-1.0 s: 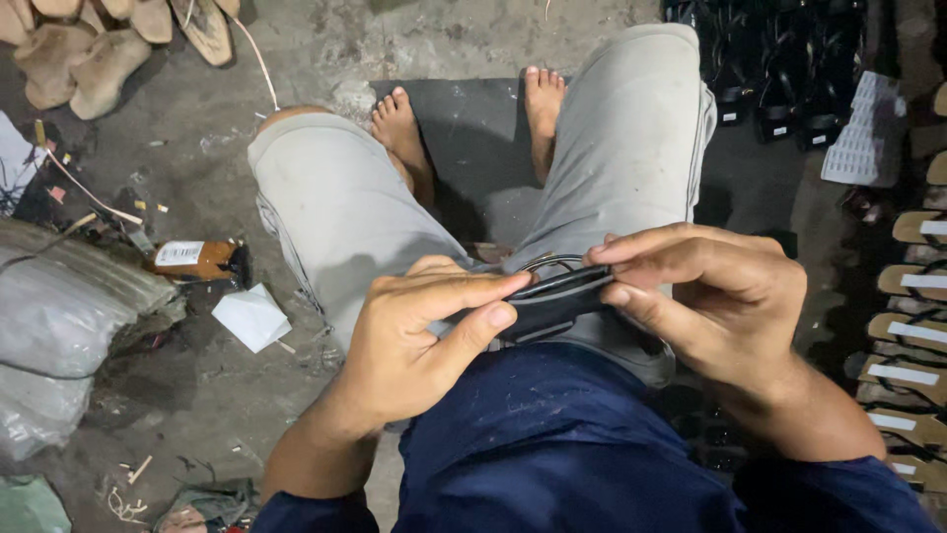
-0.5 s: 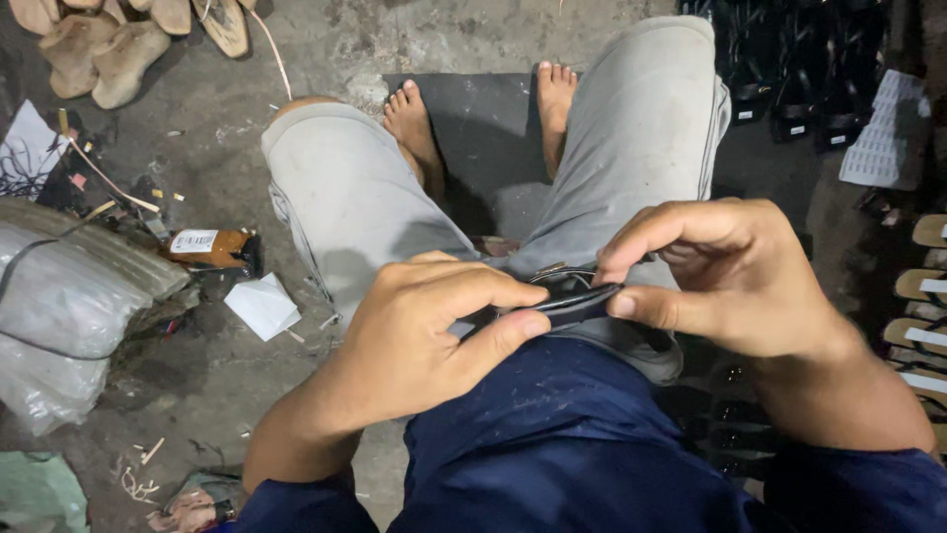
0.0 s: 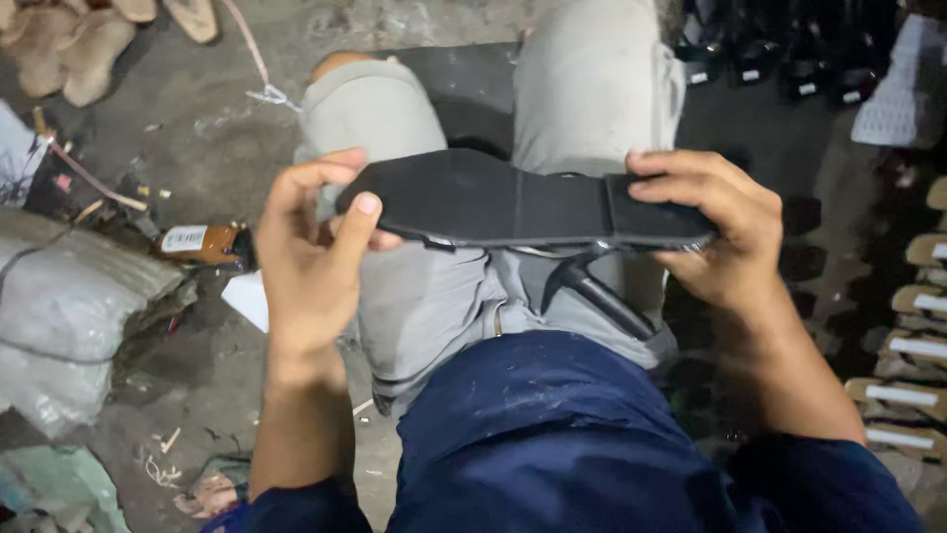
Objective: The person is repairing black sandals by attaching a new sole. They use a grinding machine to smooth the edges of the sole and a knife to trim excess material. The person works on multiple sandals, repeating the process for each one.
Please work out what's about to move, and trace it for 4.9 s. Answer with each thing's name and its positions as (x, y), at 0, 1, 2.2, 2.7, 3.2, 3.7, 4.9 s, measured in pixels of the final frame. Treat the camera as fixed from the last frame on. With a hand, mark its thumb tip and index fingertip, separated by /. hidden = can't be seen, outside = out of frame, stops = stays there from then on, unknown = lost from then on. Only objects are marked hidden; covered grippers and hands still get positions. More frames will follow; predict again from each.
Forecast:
black thong sandal with gold ornament: (525, 204) (533, 182) (552, 114) (609, 205) (690, 286) (596, 237) (569, 203)
left hand: (379, 192)/(349, 167) (627, 208)/(617, 184) (686, 137)/(679, 135) (669, 296)/(701, 256) (636, 357)/(646, 321) (528, 353)/(501, 310) (535, 301)/(508, 277)
right hand: (622, 240)/(634, 183) (635, 208)/(643, 183) (745, 158)/(715, 132) (743, 323)/(750, 267) (698, 430)/(701, 362) (573, 370)/(557, 314) (537, 293)/(541, 279)

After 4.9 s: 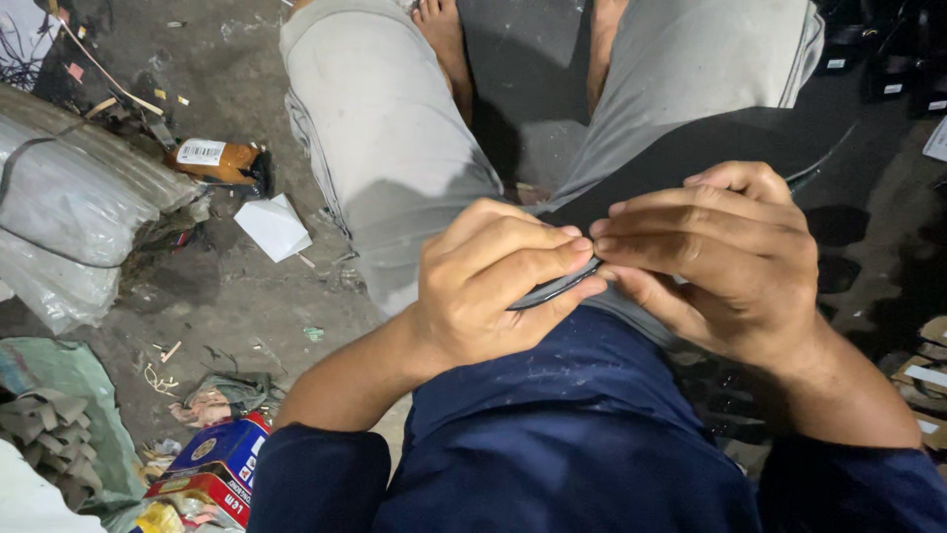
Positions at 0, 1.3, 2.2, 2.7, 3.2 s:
black thong sandal with gold ornament: (666, 175) (594, 103) (540, 214) (546, 234) (563, 194)
left hand: (603, 280)/(585, 249) (598, 171)/(609, 159) (471, 208)/(494, 171) (488, 208)/(497, 175) (528, 191)/(482, 66)
right hand: (604, 271)/(614, 256) (606, 185)/(602, 149) (587, 253)/(578, 241) (586, 275)/(582, 266) (602, 260)/(613, 230)

